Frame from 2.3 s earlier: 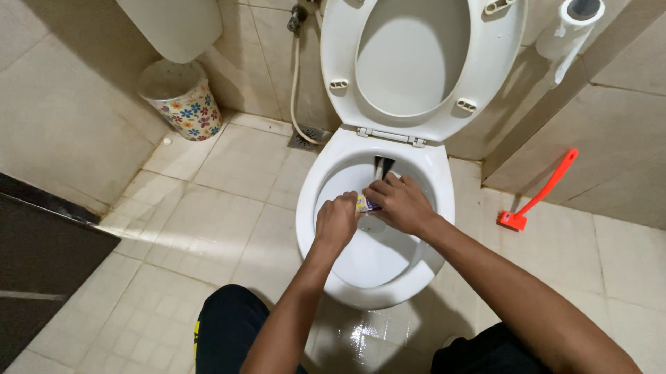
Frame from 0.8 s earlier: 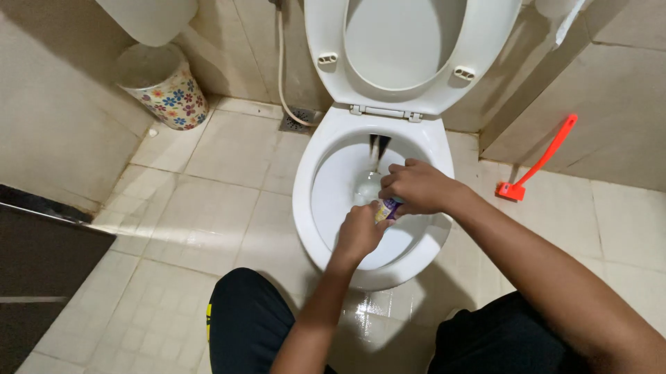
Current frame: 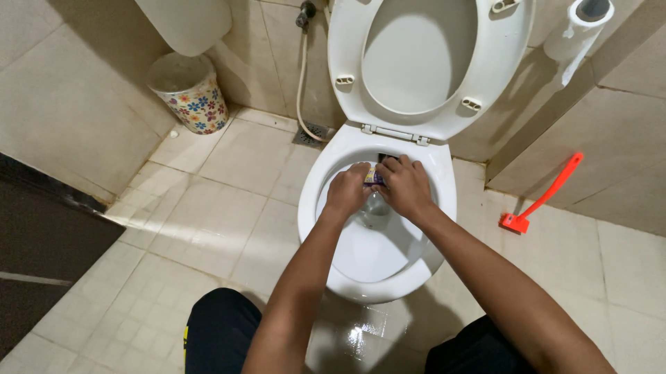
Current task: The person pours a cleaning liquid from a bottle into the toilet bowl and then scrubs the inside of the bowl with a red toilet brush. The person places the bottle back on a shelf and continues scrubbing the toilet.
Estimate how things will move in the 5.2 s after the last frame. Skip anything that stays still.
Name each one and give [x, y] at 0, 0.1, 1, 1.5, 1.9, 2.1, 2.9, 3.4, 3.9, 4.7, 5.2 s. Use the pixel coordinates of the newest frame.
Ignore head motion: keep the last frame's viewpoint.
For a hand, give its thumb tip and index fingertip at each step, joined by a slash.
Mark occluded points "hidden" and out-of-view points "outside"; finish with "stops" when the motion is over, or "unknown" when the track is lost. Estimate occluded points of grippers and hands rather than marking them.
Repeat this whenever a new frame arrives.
light blue cleaner bottle with purple label: [375, 176] [376, 174] [399, 234] [422, 205] [381, 184] [373, 203] [399, 234] [377, 206] [410, 189] [391, 234] [389, 213]
left hand: [374, 189]/[368, 166] [375, 188]/[368, 165] [408, 252]/[395, 244] [433, 208]/[431, 190] [379, 196]/[374, 177] [372, 212]/[361, 198] [409, 248]/[391, 238] [374, 216]/[364, 202] [408, 198]/[409, 179] [393, 248]/[379, 235] [373, 220]/[377, 214]
right hand: [379, 190]/[378, 168] [381, 188]/[379, 169] [409, 245]/[401, 229] [430, 200]/[430, 199] [387, 196]/[385, 180] [378, 213]/[370, 193] [412, 243]/[403, 229] [380, 218]/[376, 197] [413, 199]/[419, 185] [400, 249]/[392, 224] [392, 231]/[392, 206]

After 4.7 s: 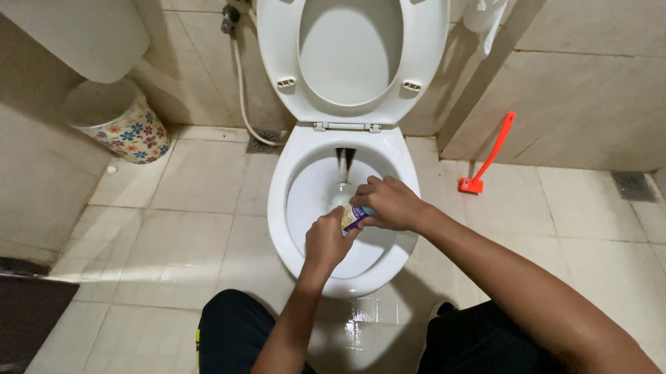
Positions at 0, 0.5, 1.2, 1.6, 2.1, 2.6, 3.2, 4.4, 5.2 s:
light blue cleaner bottle with purple label: [355, 216] [350, 196] [375, 161] [372, 158] [387, 139] [478, 60] outside outside outside
left hand: [360, 230]/[344, 220] [336, 206]/[338, 199] [378, 177]/[349, 146] [389, 156]/[366, 133] [420, 105]/[400, 84] outside unknown
right hand: [366, 229]/[354, 206] [356, 213]/[351, 189] [375, 182]/[382, 162] [375, 173]/[380, 154] [388, 131]/[404, 94] outside unknown

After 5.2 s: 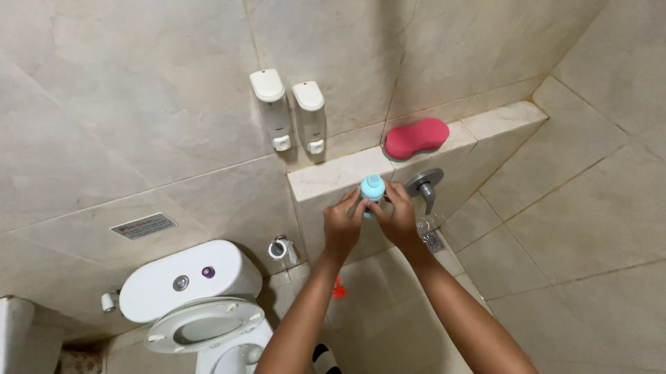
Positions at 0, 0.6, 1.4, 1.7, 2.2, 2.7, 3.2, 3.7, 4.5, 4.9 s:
light blue cleaner bottle with purple label: [371, 195] [362, 147] [356, 141] [352, 134] stops
purple bottle cap: [208, 272] [208, 272] [208, 272] [208, 272] [208, 272] [208, 272] [208, 272] [194, 260] [244, 248] [339, 183]
left hand: [366, 201]/[360, 187] [367, 147]/[355, 137] [371, 145]/[356, 133] [368, 177]/[344, 158] [303, 249]/[270, 242] [236, 292]/[205, 292] [202, 277]/[183, 270] [200, 276]/[187, 265] [257, 263]/[238, 253] [348, 205]/[330, 187]
right hand: [367, 203]/[376, 179] [367, 150]/[370, 124] [367, 144]/[371, 115] [377, 161]/[379, 134] [317, 228]/[301, 207] [231, 274]/[211, 260] [197, 266]/[184, 251] [194, 265]/[184, 259] [248, 255]/[237, 243] [344, 189]/[342, 174]

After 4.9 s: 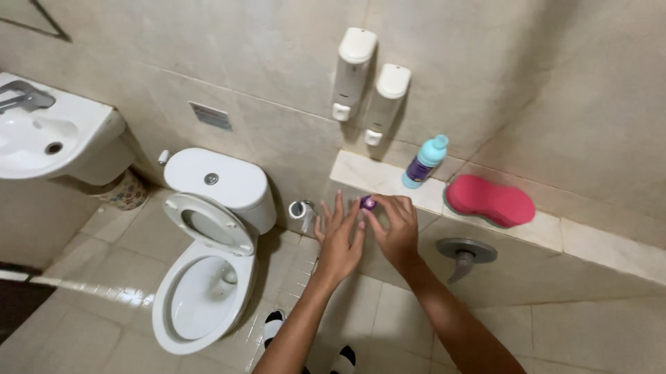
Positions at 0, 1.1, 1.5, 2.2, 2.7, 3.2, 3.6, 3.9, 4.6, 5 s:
purple bottle cap: [367, 203] [446, 134] stops
left hand: [361, 227]/[357, 200] [435, 178]/[428, 145] [435, 168]/[426, 138] [435, 166]/[425, 142] stops
right hand: [365, 211]/[372, 197] [445, 141]/[455, 126] [442, 146]/[451, 132] [443, 147]/[453, 134] [445, 148]/[457, 136] [447, 155]/[464, 125] [441, 154]/[466, 129] [437, 157]/[460, 133] [447, 146]/[452, 123] [440, 143]/[446, 126]

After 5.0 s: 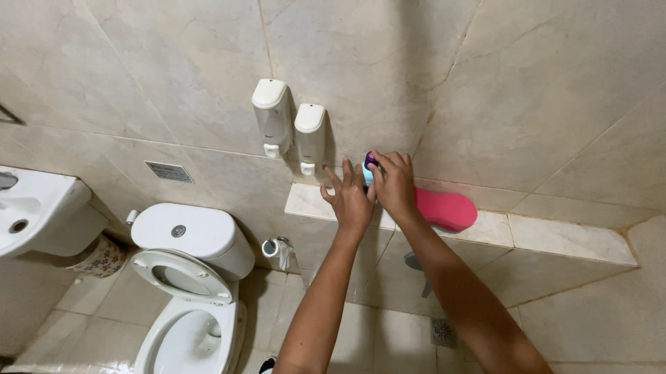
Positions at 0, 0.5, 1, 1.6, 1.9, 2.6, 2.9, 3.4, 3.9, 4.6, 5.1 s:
light blue cleaner bottle with purple label: [369, 179] [368, 175] [368, 177] [367, 175] [366, 177] [331, 173] stops
purple bottle cap: [371, 160] [371, 158] [370, 159] [370, 157] [368, 159] [335, 153] stops
left hand: [374, 184]/[358, 164] [367, 183]/[359, 163] [372, 183]/[357, 164] [368, 183]/[356, 163] [370, 185]/[354, 164] [353, 202]/[337, 176] [352, 202]/[336, 174] [352, 200]/[339, 173] [351, 205]/[337, 176] [322, 239]/[299, 210] [298, 260]/[273, 232]
right hand: [371, 166]/[372, 151] [367, 163]/[373, 153] [371, 167]/[373, 152] [369, 163]/[371, 151] [366, 166]/[370, 153] [334, 157]/[336, 146] [335, 159]/[336, 146] [335, 159]/[335, 145] [343, 174]/[343, 143] [351, 238]/[350, 198] [342, 248]/[340, 210]

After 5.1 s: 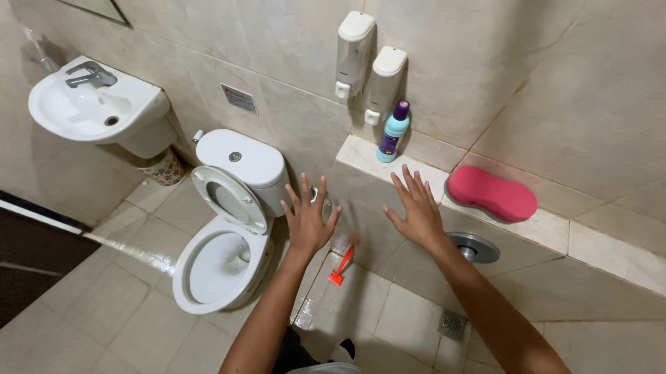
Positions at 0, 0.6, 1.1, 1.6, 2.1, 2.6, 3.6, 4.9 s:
red toilet brush: [343, 263] [343, 263] [343, 263] [343, 263] [343, 263] [343, 263] [351, 271] [287, 314]
left hand: [339, 210]/[323, 177] [298, 219]/[275, 189] [241, 264]/[213, 240] [228, 313]/[199, 290] [262, 321]/[232, 299] [320, 338]/[294, 318] [364, 289]/[351, 274] [314, 335]/[301, 316]
right hand: [385, 210]/[393, 173] [347, 209]/[350, 174] [305, 236]/[304, 202] [302, 278]/[299, 244] [342, 279]/[335, 250] [370, 308]/[361, 281] [356, 273]/[350, 264] [310, 319]/[312, 311]

